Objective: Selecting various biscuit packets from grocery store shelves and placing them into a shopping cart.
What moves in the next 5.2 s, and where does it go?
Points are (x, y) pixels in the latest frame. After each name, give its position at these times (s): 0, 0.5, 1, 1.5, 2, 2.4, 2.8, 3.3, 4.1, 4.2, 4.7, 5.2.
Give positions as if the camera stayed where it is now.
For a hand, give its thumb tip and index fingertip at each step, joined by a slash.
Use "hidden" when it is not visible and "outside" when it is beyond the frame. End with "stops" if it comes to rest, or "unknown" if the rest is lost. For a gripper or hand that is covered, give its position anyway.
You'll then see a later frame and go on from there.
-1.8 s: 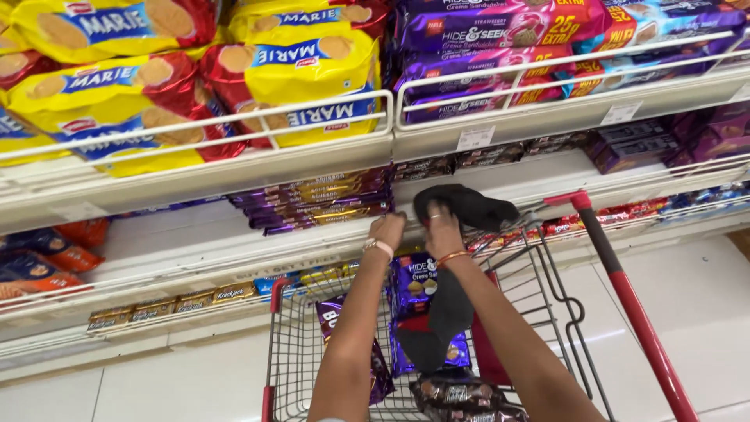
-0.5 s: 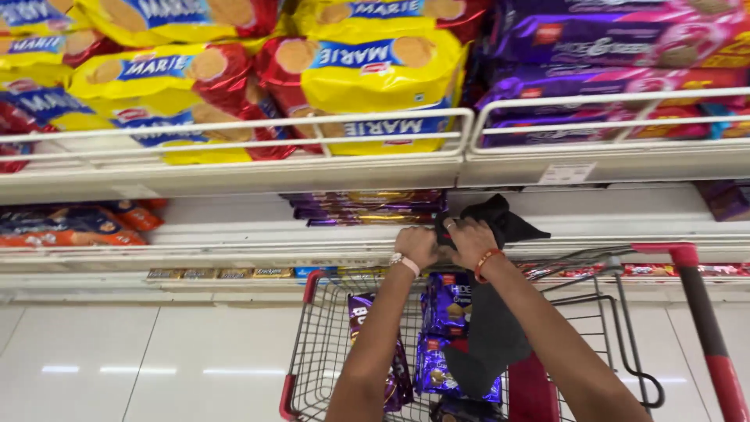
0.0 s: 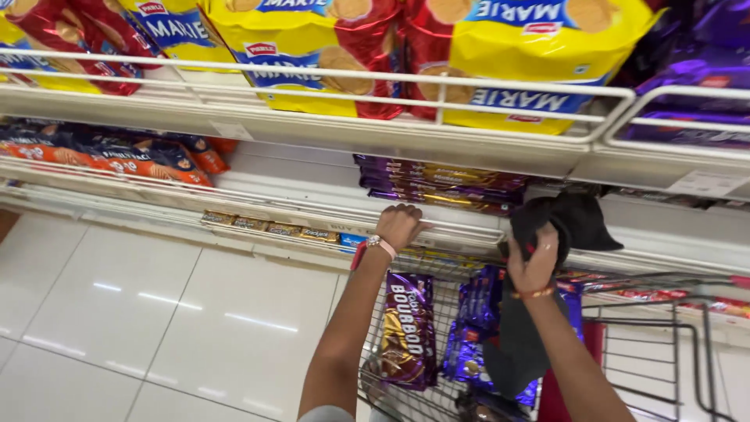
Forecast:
black cloth with red trim: (537, 281) (467, 291) (446, 265) (415, 245) (238, 235) (266, 246) (347, 262) (439, 277) (440, 299) (439, 296) (442, 285) (455, 284)
white wire shelf guard rail: (252, 205) (256, 216) (251, 209) (266, 215) (249, 211) (247, 211) (275, 210) (246, 204) (253, 222) (257, 222) (266, 224) (277, 221)
left hand: (432, 227)/(416, 221) (419, 238)/(410, 235) (414, 219)/(403, 217) (400, 212)/(398, 216) (392, 219)/(386, 228) (375, 213)/(377, 216) (373, 212)/(376, 217) (360, 206)/(359, 210) (380, 233)/(374, 234) (380, 236)/(372, 239) (390, 244)/(394, 244) (396, 242)/(388, 244)
right hand: (510, 236)/(522, 223) (437, 252)/(454, 231) (435, 231)/(444, 212) (329, 292)/(338, 266) (211, 237)/(195, 222) (254, 242)/(242, 222) (344, 268)/(344, 260) (458, 272)/(458, 255) (461, 286)/(478, 291) (457, 277)/(472, 262) (461, 248)/(470, 248) (471, 247)/(480, 248)

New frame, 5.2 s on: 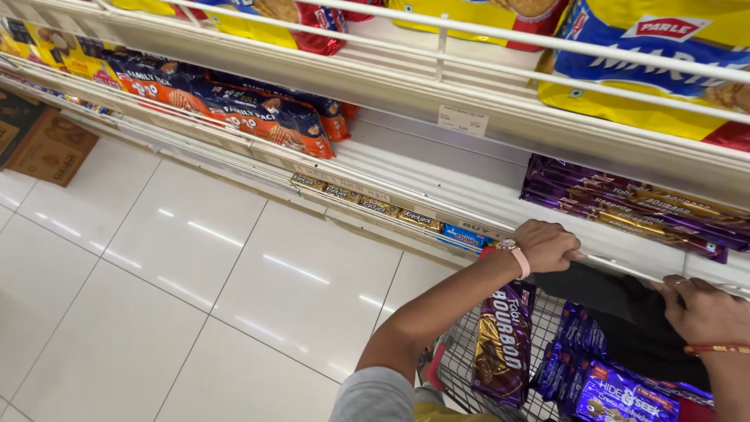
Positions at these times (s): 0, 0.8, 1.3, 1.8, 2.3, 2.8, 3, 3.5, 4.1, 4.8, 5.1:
black cloth with red trim: (627, 316) (637, 303) (446, 250) (301, 208) (278, 204) (282, 217) (299, 249) (482, 276) (505, 288) (592, 317) (600, 314)
white wire shelf guard rail: (410, 199) (436, 184) (418, 184) (401, 188) (382, 192) (369, 183) (372, 188) (419, 192) (447, 203) (413, 197) (412, 196)
left hand: (574, 258)/(560, 257) (444, 184)/(438, 175) (449, 186)/(443, 181) (449, 200)/(444, 194) (453, 210)/(447, 202) (449, 208)/(448, 202) (452, 210)/(446, 202) (445, 201)/(439, 196) (439, 194)/(446, 193) (429, 198)/(417, 188) (354, 145)/(323, 109)
right hand: (664, 281)/(675, 284) (673, 274)/(689, 268) (383, 256)/(385, 247) (326, 197)/(317, 173) (277, 174)/(252, 155) (278, 197)/(267, 206) (296, 251)/(296, 253) (537, 255)/(561, 236) (570, 238)/(577, 235) (652, 267)/(662, 267) (668, 265)/(677, 269)

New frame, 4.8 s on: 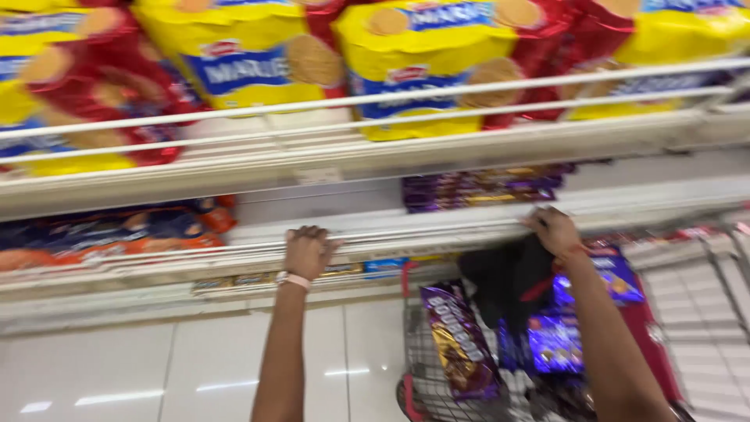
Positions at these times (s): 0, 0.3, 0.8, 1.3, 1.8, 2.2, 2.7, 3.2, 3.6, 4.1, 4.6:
black cloth with red trim: (510, 279) (515, 274) (525, 268) (526, 278) (526, 274) (549, 276) (617, 322) (701, 321) (701, 341) (686, 332) (647, 298)
white wire shelf guard rail: (328, 246) (329, 245) (365, 244) (369, 237) (357, 227) (370, 227) stops
white wire shelf guard rail: (668, 209) (668, 209) (668, 209) (668, 209) (668, 209) (668, 209) outside outside outside outside outside
shopping cart with red handle: (568, 334) (568, 334) (568, 334) (568, 334) (568, 334) (568, 334) (568, 334) (561, 325) (538, 334) (525, 324) (525, 324)
left hand: (343, 241)/(330, 237) (255, 222)/(210, 201) (277, 219)/(233, 195) (305, 222)/(264, 193) (504, 247)/(473, 201) (530, 251)/(501, 206) (591, 236)/(569, 209) (577, 217)/(555, 220) (574, 214)/(552, 218) (570, 211)/(551, 216) (556, 205)/(551, 210)
right hand: (527, 222)/(533, 220) (537, 216)/(545, 216) (533, 204)/(538, 208) (550, 219)/(561, 221) (542, 216)/(551, 217) (570, 239)/(601, 226) (729, 286)/(705, 286) outside outside (670, 227)/(680, 205) (624, 202)/(624, 201)

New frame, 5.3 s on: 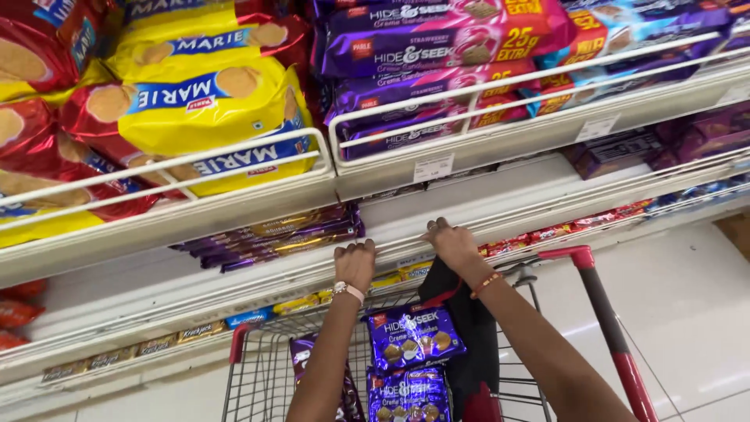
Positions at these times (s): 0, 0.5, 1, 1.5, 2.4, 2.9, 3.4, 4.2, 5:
black cloth with red trim: (466, 328) (462, 323) (448, 304) (475, 306) (518, 260) (528, 252) (522, 255) (452, 301) (493, 300)
white wire shelf guard rail: (551, 211) (549, 212) (538, 215) (548, 218) (587, 202) (603, 200) (595, 203) (551, 211) (548, 216)
left hand: (376, 251)/(367, 250) (372, 246)/(363, 246) (376, 247)/(366, 249) (396, 243)/(369, 248) (396, 243)/(373, 248) (398, 244)/(377, 245) (411, 233)/(389, 229) (407, 240)/(392, 244) (404, 240)/(391, 240)
right hand: (422, 238)/(434, 231) (423, 237)/(437, 230) (439, 255)/(450, 253) (510, 207)/(519, 215) (612, 172)/(595, 182) (642, 172)/(621, 181) (631, 178)/(614, 186) (430, 278)/(419, 266) (495, 253)/(491, 249)

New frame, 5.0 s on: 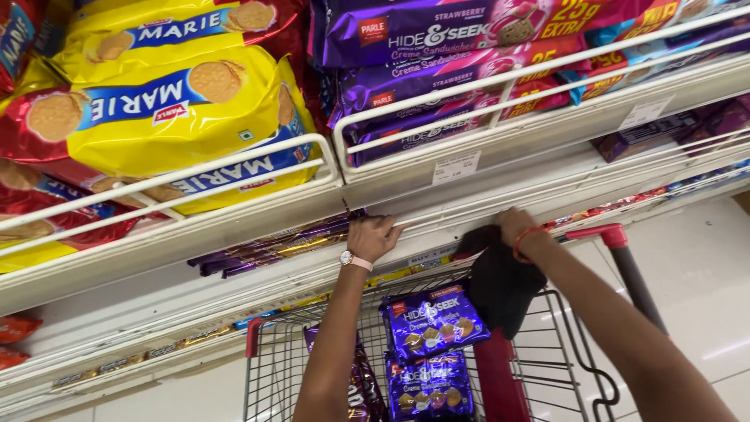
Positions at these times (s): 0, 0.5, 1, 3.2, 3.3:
black cloth with red trim: (504, 279) (614, 231) hidden (698, 232) (699, 235)
white wire shelf guard rail: (562, 188) (543, 194) (562, 185) hidden hidden
right hand: (505, 230)/(500, 225) (674, 184)/(671, 186) unknown

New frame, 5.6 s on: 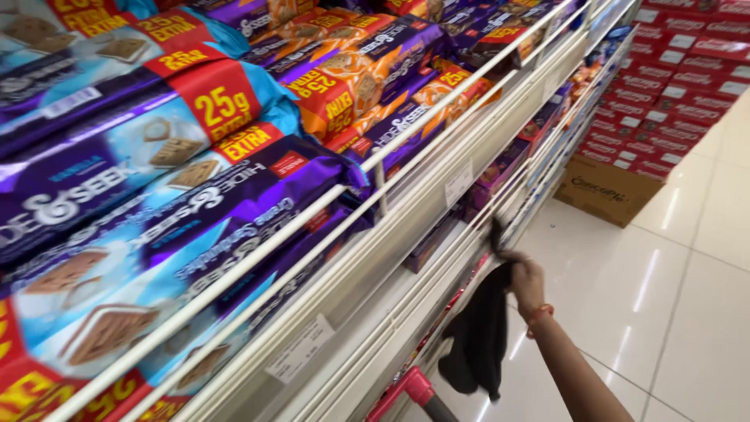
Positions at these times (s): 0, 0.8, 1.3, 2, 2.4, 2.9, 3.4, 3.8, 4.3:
black cloth with red trim: (480, 322) (516, 276) (485, 306) (471, 399) (435, 410) outside outside stops
white wire shelf guard rail: hidden hidden hidden (399, 325) (358, 369) (324, 409) (334, 413) (334, 421) (340, 415)
right hand: (505, 268)/(493, 258) (527, 231)/(524, 216) (488, 269)/(486, 265) (460, 330)/(475, 333) (352, 369)/(354, 344) outside outside outside outside

